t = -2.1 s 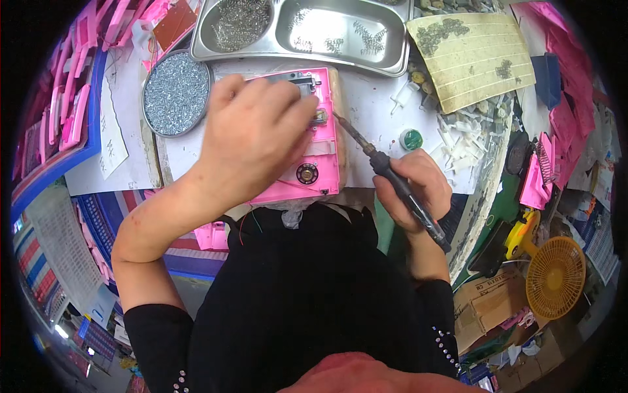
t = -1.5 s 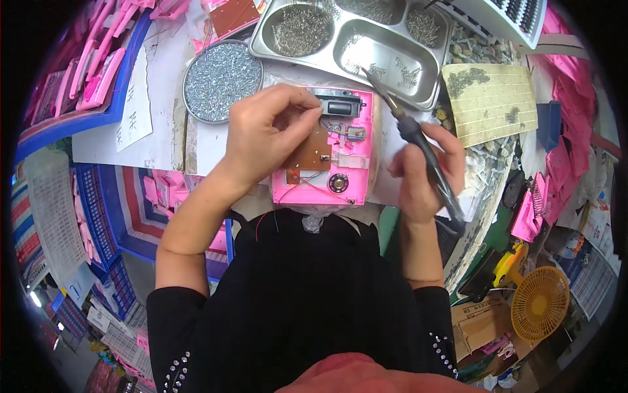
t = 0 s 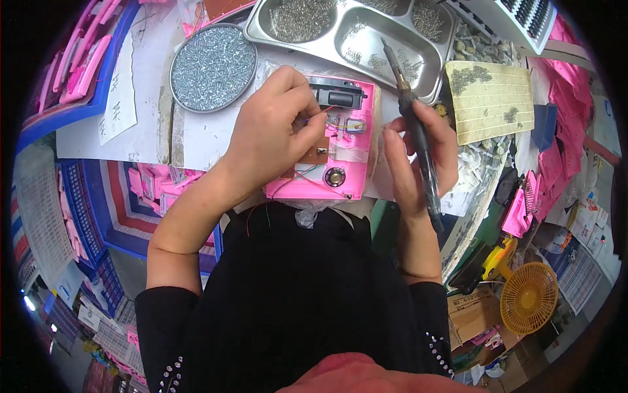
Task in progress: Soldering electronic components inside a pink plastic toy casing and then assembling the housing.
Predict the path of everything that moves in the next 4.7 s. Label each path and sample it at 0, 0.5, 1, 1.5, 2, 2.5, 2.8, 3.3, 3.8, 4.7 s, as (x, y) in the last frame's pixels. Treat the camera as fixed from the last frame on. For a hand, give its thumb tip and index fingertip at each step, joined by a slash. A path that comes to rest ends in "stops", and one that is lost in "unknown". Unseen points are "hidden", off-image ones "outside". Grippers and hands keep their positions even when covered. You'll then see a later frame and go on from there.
black soldering iron: (412, 123) (395, 175) (387, 174) (385, 173) (394, 175) (389, 170) (389, 170) (388, 169) (413, 181) (426, 180)
left hand: (318, 119)/(310, 114) (313, 118)/(307, 113) (316, 118)/(307, 114) (315, 118)/(309, 113) (316, 116)/(305, 112) (317, 114)/(309, 109) (318, 113)/(310, 108) (319, 112)/(311, 108) (317, 112)/(309, 108) (337, 127)/(339, 117)
right hand: (385, 133)/(411, 104) (379, 177)/(391, 163) (372, 175)/(382, 161) (371, 172)/(378, 161) (378, 175)/(387, 161) (373, 167)/(378, 152) unknown

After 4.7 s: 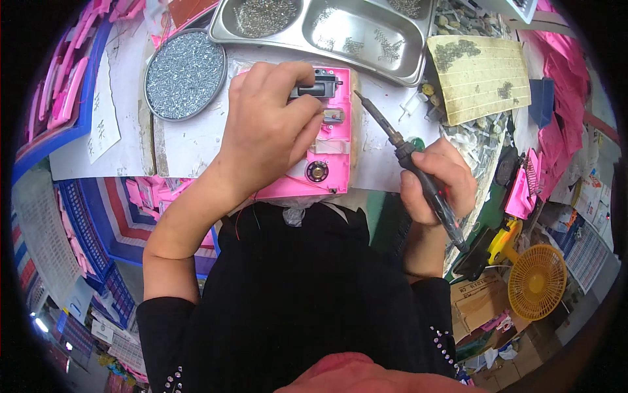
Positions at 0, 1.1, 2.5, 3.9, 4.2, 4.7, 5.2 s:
black soldering iron: (414, 167) (401, 178) (406, 172) (412, 198) (389, 206) (389, 201) (412, 205)
left hand: (314, 118)/(315, 108) (314, 121)/(314, 111) (314, 121)/(315, 112) (308, 157)/(308, 149) stops
right hand: (400, 167)/(417, 152) (386, 173)/(399, 158) (391, 170)/(404, 154) (399, 199)/(411, 183) (377, 209)/(379, 192) (373, 201)/(379, 184) (401, 206)/(410, 190)

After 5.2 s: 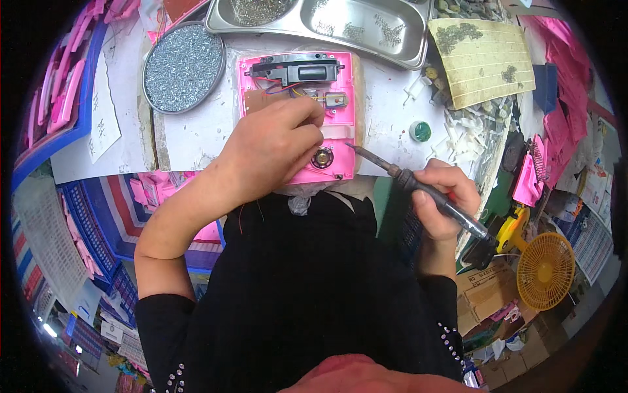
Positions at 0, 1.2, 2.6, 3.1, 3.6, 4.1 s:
black soldering iron: (420, 190) (402, 191) (420, 193) (420, 193) (422, 191) (426, 191)
left hand: (310, 147)/(311, 140) (310, 151)/(318, 143) (300, 151)/(311, 137) (293, 147)/(311, 134) (302, 144)/(315, 129) (289, 157)/(311, 140)
right hand: (409, 191)/(417, 174) (383, 193)/(389, 175) (401, 193)/(414, 175) stops

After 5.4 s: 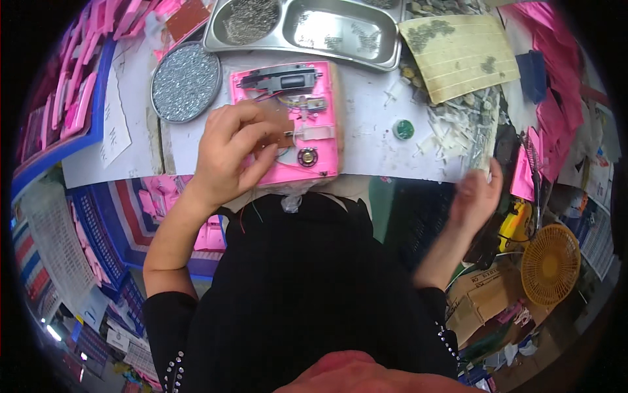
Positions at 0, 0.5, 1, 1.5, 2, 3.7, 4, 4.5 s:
pink plastic back cover: hidden hidden hidden hidden hidden hidden (556, 76) (541, 110)
left hand: (272, 151)/(276, 131) (284, 159)/(304, 141) (287, 160)/(297, 144) (303, 143)/(311, 122) (310, 126)/(324, 102) (294, 112)/(301, 99) (290, 119)/(298, 108) (286, 120)/(293, 105)
right hand: (479, 170)/(485, 159) (320, 165)/(321, 155) (320, 164)/(321, 157) (325, 106)/(343, 107) (338, 107)/(343, 107) (390, 71)/(406, 49) (556, 77)/(557, 79) (554, 117)/(556, 119)

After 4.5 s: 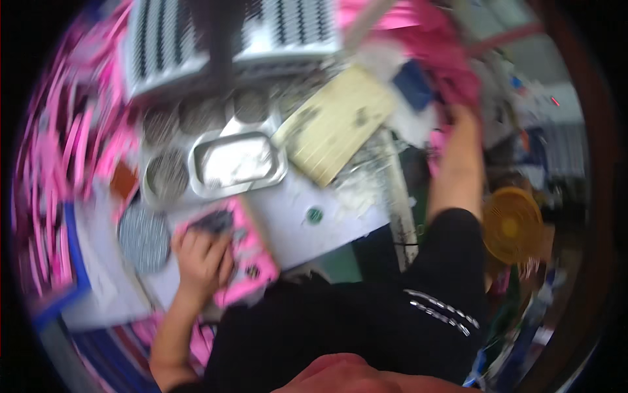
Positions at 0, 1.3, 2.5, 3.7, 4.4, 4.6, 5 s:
pink plastic back cover: (444, 110) (239, 237) (235, 243) (228, 247) stops
left hand: (228, 248)/(229, 236) (225, 257)/(190, 223) (226, 281)/(200, 256) (242, 298)/(208, 276) (158, 245)/(153, 243) (161, 238)/(156, 236) (161, 238)/(155, 234)
right hand: (457, 108)/(459, 107) (273, 247)/(273, 208) (271, 254)/(264, 216) (241, 301)/(207, 282) (198, 256)/(178, 243) (160, 220)/(156, 212) (140, 215)/(144, 208)

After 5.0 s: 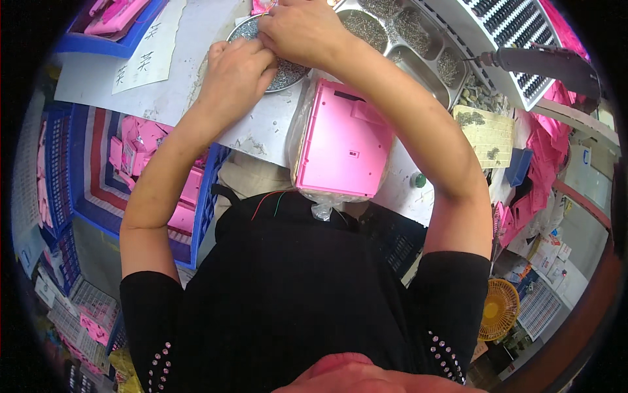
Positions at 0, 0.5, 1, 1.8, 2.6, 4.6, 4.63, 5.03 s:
dark electric screwdriver: (545, 65) (545, 65) (545, 65) (545, 65) (545, 65) (545, 65) (545, 65) (530, 70)
left hand: (272, 71)/(269, 62) (273, 56)/(269, 54) (321, 100)/(311, 95) (267, 63)/(262, 59) (365, 87)/(356, 80) (269, 50)/(259, 47) (271, 48)/(259, 45) (277, 61)/(260, 62)
right hand: (272, 34)/(278, 33) (266, 18)/(274, 17) (399, 131)/(406, 138) (316, 62)/(323, 60) (391, 48)/(390, 45) (484, 50)/(514, 49) (524, 44)/(556, 50) (512, 51)/(516, 36)

